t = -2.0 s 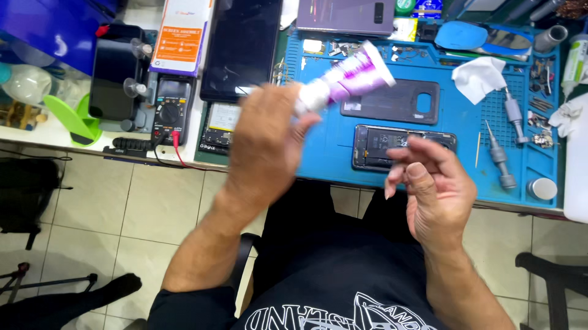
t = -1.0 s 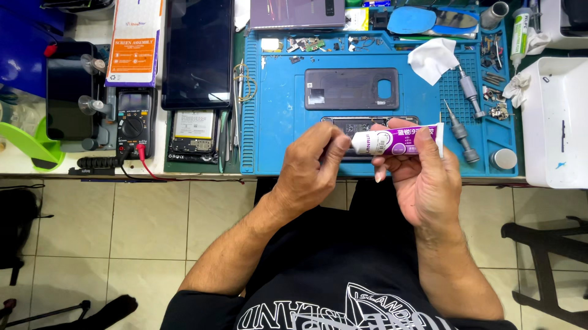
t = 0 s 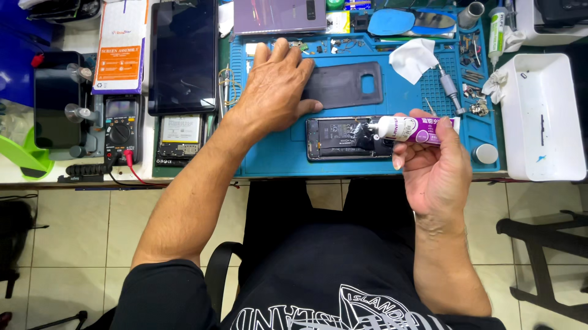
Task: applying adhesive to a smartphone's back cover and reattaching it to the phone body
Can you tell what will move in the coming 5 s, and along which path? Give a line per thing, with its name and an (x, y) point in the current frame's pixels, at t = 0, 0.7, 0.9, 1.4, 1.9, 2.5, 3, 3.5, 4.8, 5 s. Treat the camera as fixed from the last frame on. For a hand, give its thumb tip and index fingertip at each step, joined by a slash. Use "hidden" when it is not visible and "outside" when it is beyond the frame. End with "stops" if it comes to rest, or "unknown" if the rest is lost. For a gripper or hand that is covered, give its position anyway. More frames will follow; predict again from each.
purple and white adhesive tube: (418, 129) (465, 73) (460, 78) (473, 68) (455, 56) (436, 83) (463, 99) (411, 150) (389, 163) (389, 163)
dark gray phone back cover: (340, 86) (382, 131) (379, 134) (387, 125) (375, 127) (347, 141) (365, 150) (370, 167) (372, 182) (372, 182)
left hand: (321, 107)/(305, 68) (348, 122)/(347, 127) (351, 122)/(350, 130) (320, 120)/(333, 108) (303, 88)/(343, 80) (315, 117)/(373, 98) (344, 126)/(390, 106) (362, 131)/(398, 124) (369, 140)/(388, 149) (369, 139)/(387, 150)
right hand: (443, 119)/(413, 115) (499, 78)/(471, 49) (487, 78)/(462, 51) (503, 73)/(481, 44) (488, 62)/(460, 40) (472, 82)/(473, 51) (543, 52)/(484, 66) (523, 86)/(435, 139) (477, 92)/(413, 157) (475, 93)/(412, 156)

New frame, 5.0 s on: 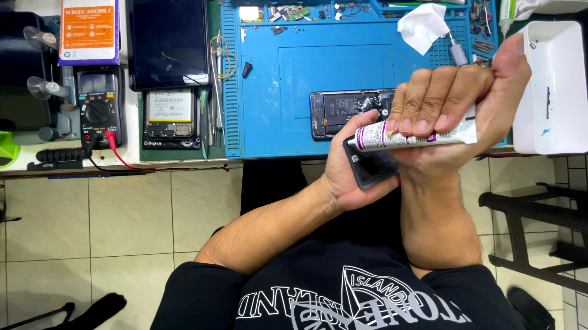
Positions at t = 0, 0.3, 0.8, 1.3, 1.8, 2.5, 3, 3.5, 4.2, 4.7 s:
purple and white adhesive tube: (413, 134) (412, 134) (412, 135) (412, 134) (411, 134) (408, 138) (406, 138) (412, 137) (424, 166) (428, 175)
dark gray phone back cover: (381, 158) (381, 158) (380, 158) (380, 157) (379, 157) (378, 159) (377, 160) (378, 159) (383, 134) (386, 135)
left hand: (378, 112)/(399, 123) (377, 112)/(399, 123) (376, 112)/(396, 123) (375, 111)/(396, 122) (375, 111)/(394, 122) (373, 112)/(391, 123) (373, 111)/(393, 125) (374, 112)/(395, 120) (370, 99)/(418, 82) (369, 103)/(413, 90)
right hand: (519, 50)/(442, 125) (523, 51)/(441, 126) (526, 57)/(442, 130) (530, 58)/(441, 130) (529, 62)/(439, 132) (526, 65)/(437, 135) (522, 64)/(436, 135) (533, 68)/(441, 136) (528, 89)/(449, 163) (536, 105)/(454, 174)

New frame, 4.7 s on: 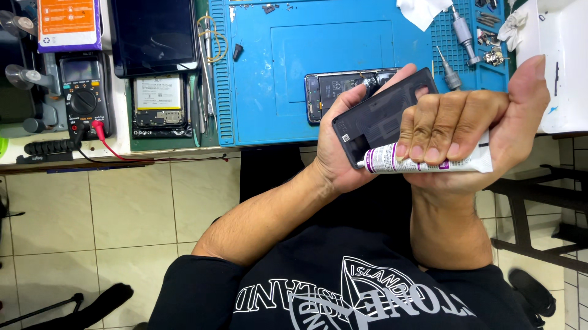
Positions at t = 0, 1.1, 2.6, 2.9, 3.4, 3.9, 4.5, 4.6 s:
purple and white adhesive tube: (426, 159) (423, 163) (419, 144) (474, 120) (516, 93) (520, 90) stops
dark gray phone back cover: (383, 118) (383, 117) (384, 122) (383, 126) (390, 133) stops
left hand: (365, 85)/(412, 69) (364, 85)/(409, 68) (374, 93)/(420, 74) (368, 94)/(411, 73) (372, 101)/(421, 84) stops
right hand: (543, 78)/(453, 156) (534, 83)/(449, 160) (540, 67)/(448, 141) (587, 63)/(511, 118) outside/(558, 88) outside/(563, 82) outside/(567, 84) outside/(569, 85)

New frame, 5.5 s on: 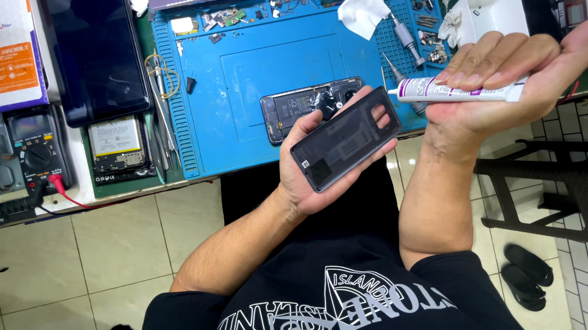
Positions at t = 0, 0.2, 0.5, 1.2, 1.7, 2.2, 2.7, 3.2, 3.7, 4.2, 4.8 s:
purple and white adhesive tube: (458, 90) (459, 92) (457, 88) (455, 91) (457, 91) (456, 95) (458, 98) (458, 101) (457, 106) (458, 109) (457, 114)
left hand: (320, 113)/(368, 88) (319, 112)/(367, 88) (322, 112)/(370, 89) (322, 112)/(369, 88) (322, 113)/(370, 88) (321, 113)/(368, 89) (321, 111)/(366, 86) (319, 110)/(364, 85) (316, 111)/(360, 83) (314, 109)/(358, 81) (312, 107)/(356, 81)
right hand: (582, 39)/(498, 84) (580, 43)/(497, 87) (573, 39)/(493, 81) (569, 42)/(495, 76) (569, 39)/(502, 66) (564, 45)/(499, 73) (584, 50)/(504, 96) (576, 53)/(501, 92) (486, 70)/(527, 55) outside/(499, 109) (485, 60)/(551, 27)

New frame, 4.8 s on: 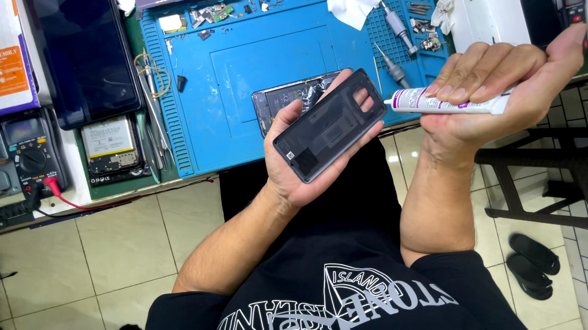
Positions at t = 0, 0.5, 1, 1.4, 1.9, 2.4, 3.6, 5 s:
purple and white adhesive tube: (448, 102) (451, 103) (451, 106) (449, 108) (445, 110) (447, 113) (397, 143) (423, 115)
right hand: (473, 45)/(541, 7) (549, 41)/(511, 57) (562, 57)/(494, 77) (404, 84)/(545, 17) (550, 61)/(481, 77) (541, 50)/(484, 102) (480, 66)/(423, 134) (500, 38)/(455, 102)

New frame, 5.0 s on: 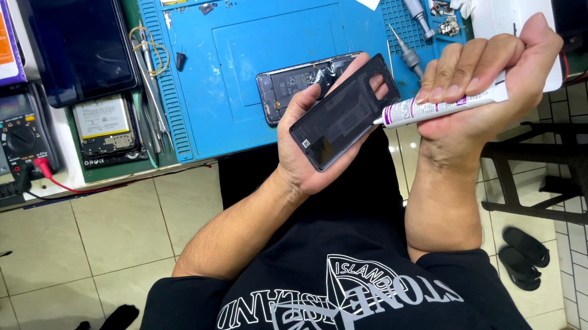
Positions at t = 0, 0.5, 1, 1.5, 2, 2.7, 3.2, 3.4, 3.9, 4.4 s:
purple and white adhesive tube: (443, 105) (445, 106) (461, 106) (406, 113) (411, 106) (413, 106) (435, 96) (444, 93) (444, 91) (447, 88)
dark gray phone back cover: (345, 113) (346, 113) (344, 113) (357, 136) (356, 129) (357, 130) (357, 126) stops
left hand: (319, 87)/(364, 59) (320, 89)/(365, 61) (319, 88)/(364, 61) (337, 92)/(380, 69) (338, 93)/(383, 71) (339, 94)/(383, 73) (337, 95)/(382, 71) (337, 95)/(384, 72) stops
right hand: (539, 21)/(480, 92) (541, 30)/(485, 91) (560, 35)/(507, 71) (522, 32)/(441, 108) (530, 38)/(449, 100) (525, 39)/(454, 83) (542, 34)/(474, 77) (570, 32)/(486, 88) (571, 25)/(493, 82) (577, 23)/(496, 76)

